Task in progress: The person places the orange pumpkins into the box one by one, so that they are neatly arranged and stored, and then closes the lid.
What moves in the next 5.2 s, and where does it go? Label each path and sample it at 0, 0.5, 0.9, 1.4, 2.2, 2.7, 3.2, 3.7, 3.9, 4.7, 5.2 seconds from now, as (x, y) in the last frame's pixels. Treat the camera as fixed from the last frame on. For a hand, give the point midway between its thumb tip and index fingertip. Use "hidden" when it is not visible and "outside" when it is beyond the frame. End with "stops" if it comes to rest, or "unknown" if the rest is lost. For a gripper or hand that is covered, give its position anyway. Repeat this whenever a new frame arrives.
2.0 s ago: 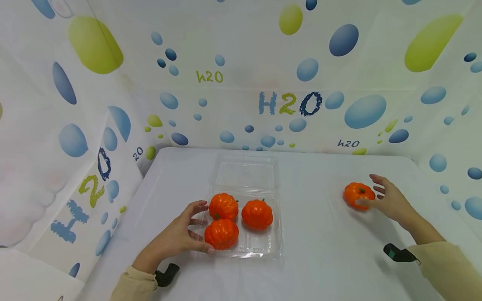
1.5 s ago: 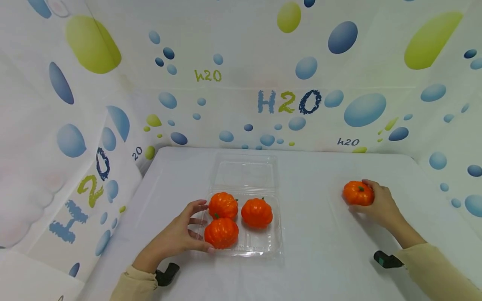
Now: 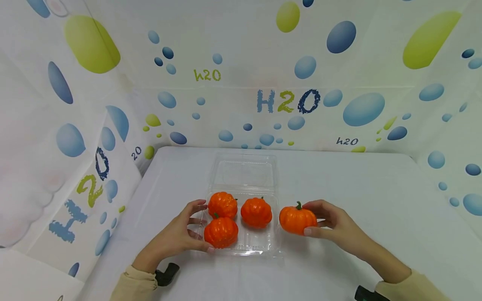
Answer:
orange toy pumpkin: (297, 220) (282, 229) (279, 222) (268, 229) (261, 236) stops
right hand: (297, 218) (286, 223) (283, 218) (272, 223) (260, 232) (258, 233) (259, 233) (261, 232) (261, 232) (266, 195) (280, 139)

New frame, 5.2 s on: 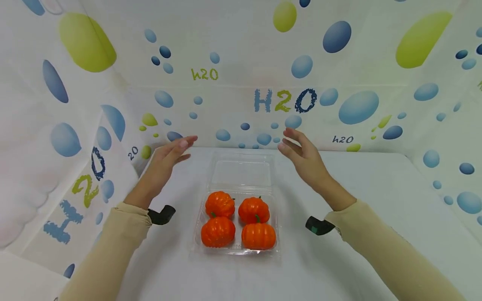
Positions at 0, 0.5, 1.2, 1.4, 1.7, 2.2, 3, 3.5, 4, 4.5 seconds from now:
clear plastic clamshell box: (240, 206) (240, 206) (240, 206) (240, 206) (240, 206) (238, 205) (236, 208) (234, 217) (234, 221) (235, 222)
left hand: (185, 141) (170, 152) (180, 160) unknown
right hand: (277, 138) (283, 149) unknown

